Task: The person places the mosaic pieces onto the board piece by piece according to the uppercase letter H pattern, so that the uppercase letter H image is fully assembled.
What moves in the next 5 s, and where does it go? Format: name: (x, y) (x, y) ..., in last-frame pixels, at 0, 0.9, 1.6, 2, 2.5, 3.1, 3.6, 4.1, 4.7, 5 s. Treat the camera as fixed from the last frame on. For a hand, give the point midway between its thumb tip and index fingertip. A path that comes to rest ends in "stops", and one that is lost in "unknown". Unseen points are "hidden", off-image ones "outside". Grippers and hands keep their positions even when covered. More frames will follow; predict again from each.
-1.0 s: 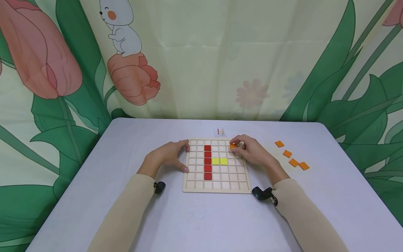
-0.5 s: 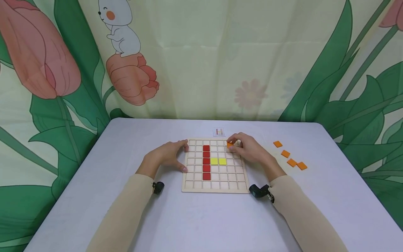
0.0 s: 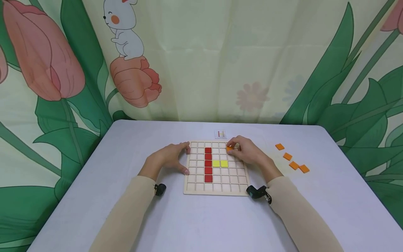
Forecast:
orange square mosaic tile: (304, 169) (304, 169) (304, 169) (304, 169) (304, 169) (304, 169) (304, 169) (305, 167) (301, 162) (295, 159)
right hand: (229, 150) (234, 149) (253, 150) (262, 155) (279, 159) (302, 160) (304, 166) (305, 168) (301, 163) (297, 160)

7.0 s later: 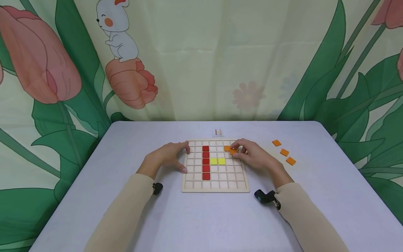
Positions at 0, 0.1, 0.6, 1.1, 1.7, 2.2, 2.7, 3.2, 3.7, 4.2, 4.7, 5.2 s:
orange square mosaic tile: (291, 161) (291, 161) (291, 161) (291, 161) (291, 161) (291, 161) (291, 161) (291, 161) (291, 161) (291, 161) (289, 159) (283, 151)
right hand: (234, 153) (233, 153) (230, 154) (233, 154) (247, 150) (262, 151) (276, 151) (288, 149) (291, 158) (292, 161) (290, 160) (285, 153)

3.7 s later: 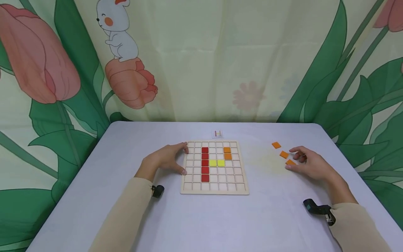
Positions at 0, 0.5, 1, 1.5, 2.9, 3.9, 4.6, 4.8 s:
orange square mosaic tile: (290, 163) (291, 163) (289, 161) (283, 153) (250, 154) (230, 158) stops
right hand: (290, 160) (291, 163) (290, 162) (285, 155) (252, 156) (230, 160) stops

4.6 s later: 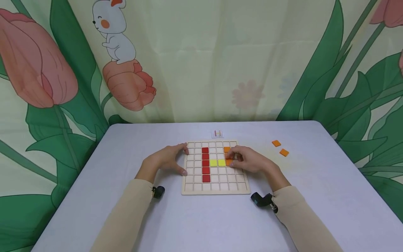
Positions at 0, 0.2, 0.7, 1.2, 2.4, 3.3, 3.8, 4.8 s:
orange square mosaic tile: (284, 153) (284, 153) (284, 153) (284, 153) (284, 153) (284, 152) (282, 151) (258, 150)
right hand: (230, 162) (230, 163) (235, 159) (252, 155) (279, 151) (283, 152) (283, 152) (259, 152)

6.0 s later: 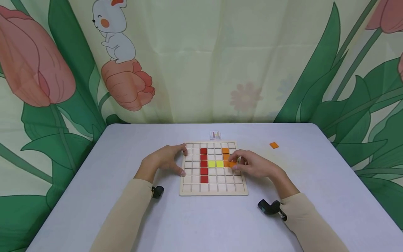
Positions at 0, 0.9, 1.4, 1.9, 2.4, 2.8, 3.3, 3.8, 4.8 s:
orange square mosaic tile: (232, 164) (228, 170) stops
right hand: (233, 167) (229, 171) (233, 166) (236, 163) (231, 171) (241, 158) (260, 148) (268, 145) (272, 145)

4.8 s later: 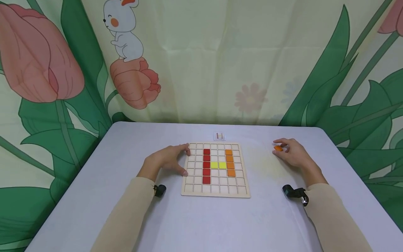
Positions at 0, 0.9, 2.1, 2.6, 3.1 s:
orange square mosaic tile: (278, 148) (270, 151) (249, 161) (239, 169) (235, 178)
right hand: (277, 148) (271, 151) (250, 163) (240, 171) (234, 179)

